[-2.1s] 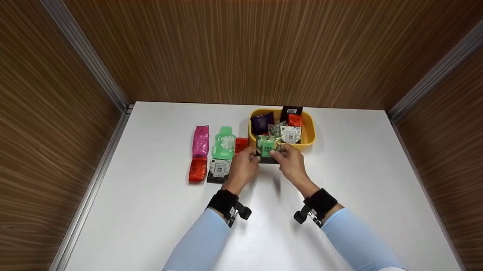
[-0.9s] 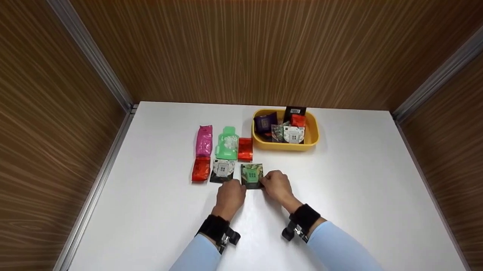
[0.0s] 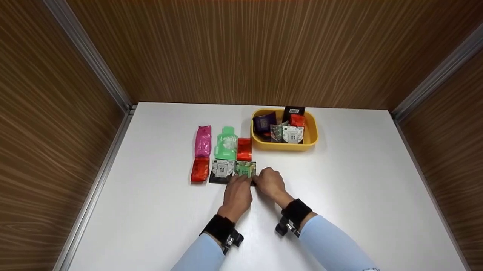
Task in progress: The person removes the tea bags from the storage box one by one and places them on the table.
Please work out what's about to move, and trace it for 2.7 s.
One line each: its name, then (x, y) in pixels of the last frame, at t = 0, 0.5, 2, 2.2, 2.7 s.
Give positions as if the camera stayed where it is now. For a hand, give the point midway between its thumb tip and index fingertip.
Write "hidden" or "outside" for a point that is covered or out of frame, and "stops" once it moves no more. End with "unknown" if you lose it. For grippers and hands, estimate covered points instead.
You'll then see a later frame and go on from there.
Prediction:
left hand: (253, 182) (254, 184) (262, 158) (267, 147) (275, 139)
right hand: (260, 179) (261, 178) (281, 155) (290, 141) (296, 129)

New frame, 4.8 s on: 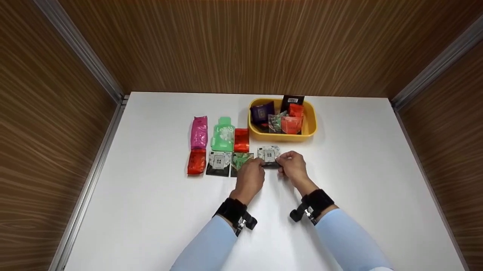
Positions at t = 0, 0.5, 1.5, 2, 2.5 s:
left hand: (267, 164) (271, 166) (270, 165) (269, 151) (269, 128)
right hand: (282, 157) (277, 156) (276, 157) (282, 147) (287, 123)

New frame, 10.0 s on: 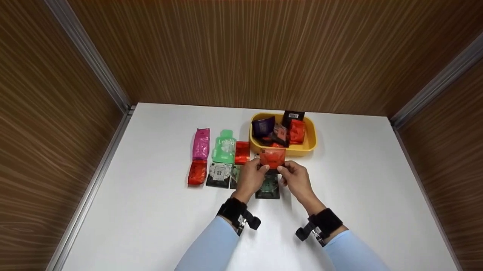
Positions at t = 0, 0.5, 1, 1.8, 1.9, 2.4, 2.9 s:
orange-red tea bag: (272, 160) (286, 167) stops
left hand: (272, 164) (275, 170) (275, 171) (274, 170) (273, 169) (274, 146) (279, 130)
right hand: (282, 165) (299, 166) (301, 167) (302, 166) (300, 165) (295, 149) (291, 133)

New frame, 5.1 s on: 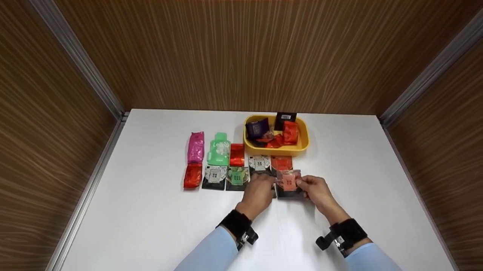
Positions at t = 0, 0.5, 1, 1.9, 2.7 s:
left hand: (277, 185) (272, 195) (271, 193) (273, 171) (274, 139)
right hand: (299, 180) (300, 189) (299, 188) (299, 169) (288, 134)

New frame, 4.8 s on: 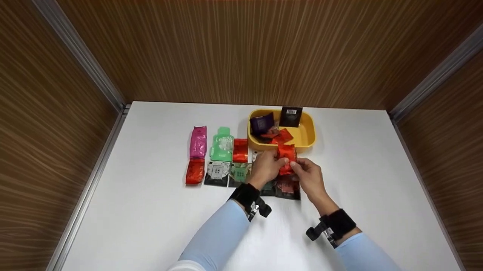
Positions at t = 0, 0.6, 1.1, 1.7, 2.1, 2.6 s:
red foil tea packet: (286, 158) (316, 168) (310, 165) stops
left hand: (289, 157) (287, 172) (286, 173) (286, 172) (285, 164) (275, 143)
right hand: (295, 159) (325, 167) (320, 166) (322, 165) (325, 157) (305, 138)

